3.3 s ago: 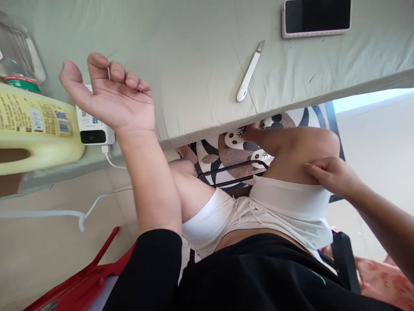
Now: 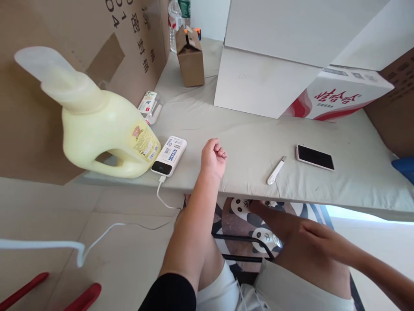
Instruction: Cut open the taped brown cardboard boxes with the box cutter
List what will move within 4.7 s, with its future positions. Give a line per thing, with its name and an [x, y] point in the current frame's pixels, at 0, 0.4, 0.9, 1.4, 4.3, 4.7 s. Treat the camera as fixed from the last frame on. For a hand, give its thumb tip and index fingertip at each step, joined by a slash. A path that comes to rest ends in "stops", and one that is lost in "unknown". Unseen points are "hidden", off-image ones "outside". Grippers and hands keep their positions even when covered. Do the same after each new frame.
small brown cardboard box: [191, 60] [191, 60] [187, 64] [184, 67] [345, 197] [304, 175]
left hand: [219, 139]/[212, 148] [206, 139]/[205, 145] [197, 142]/[198, 146] [194, 142]/[192, 144] [300, 194]/[279, 183] [258, 183]/[241, 174]
right hand: [297, 228]/[308, 241] [246, 141]/[250, 146] unknown

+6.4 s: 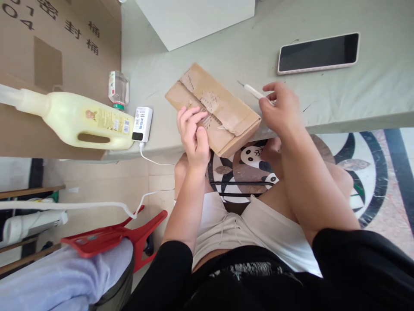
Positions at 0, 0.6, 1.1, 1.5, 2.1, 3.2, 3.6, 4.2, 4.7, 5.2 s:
small brown cardboard box: [213, 110] [218, 105] [220, 104] [220, 104] [220, 104] [217, 105] [216, 106] [216, 104] [219, 98] [219, 90]
white box cutter: [257, 94] [283, 51] [284, 56] [285, 56] [284, 58] [272, 59] [272, 57] [270, 60] [286, 39] [348, 14]
left hand: [200, 129]/[207, 116] [223, 134]/[219, 120] [221, 118]/[211, 108] [216, 116]/[210, 105] [223, 129]/[222, 129] [213, 128]/[216, 130] [216, 131]/[210, 129] [222, 139]/[234, 123] [224, 127]/[230, 121] [229, 125]/[236, 111]
right hand: [260, 100]/[259, 92] [289, 72]/[281, 67] [283, 72]/[277, 72] [286, 75]/[277, 71] [285, 76]/[275, 73] [248, 103]/[248, 78] [246, 105]/[251, 77] [248, 102]/[252, 79] [264, 81]/[264, 70] [300, 63]/[315, 34]

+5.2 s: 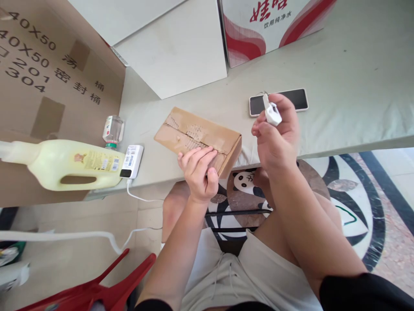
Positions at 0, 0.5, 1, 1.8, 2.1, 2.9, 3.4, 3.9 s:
small brown cardboard box: [199, 141] [198, 140] [196, 138] [198, 139] [200, 142] [199, 148] [197, 151] [181, 153]
white box cutter: [271, 111] [271, 159] [239, 186] [270, 170] [296, 131] [287, 132] [282, 134] [245, 140]
left hand: [210, 169]/[217, 154] [210, 168]/[215, 155] [209, 169]/[214, 158] [211, 171]/[216, 157] [211, 173]/[216, 158] [208, 186]/[214, 164] [204, 189]/[211, 172] [174, 188]/[174, 165]
right hand: [259, 123]/[266, 102] [259, 155]/[258, 161] [231, 181]/[230, 187] [257, 170]/[264, 174] [320, 121]/[307, 134] [299, 122]/[293, 131] [287, 123]/[284, 131] [239, 151]/[234, 142]

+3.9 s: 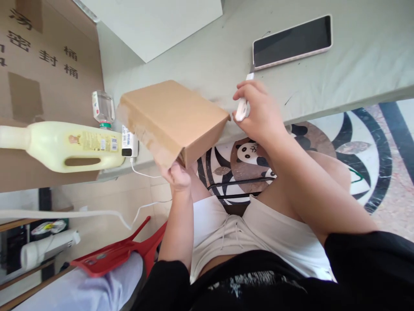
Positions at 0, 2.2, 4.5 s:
small brown cardboard box: [173, 124] [178, 140] [208, 128]
white box cutter: [245, 98] [232, 103] [232, 103]
right hand: [238, 114]/[232, 103] [219, 116]/[216, 120] [233, 88]/[233, 89]

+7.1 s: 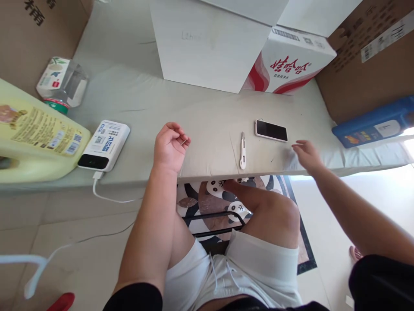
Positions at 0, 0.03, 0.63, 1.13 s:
white box cutter: [243, 151] [243, 151] [223, 147] [225, 149]
right hand: [291, 142]/[292, 141] [287, 145]/[288, 143] [225, 156]/[223, 148] [230, 156]/[225, 148]

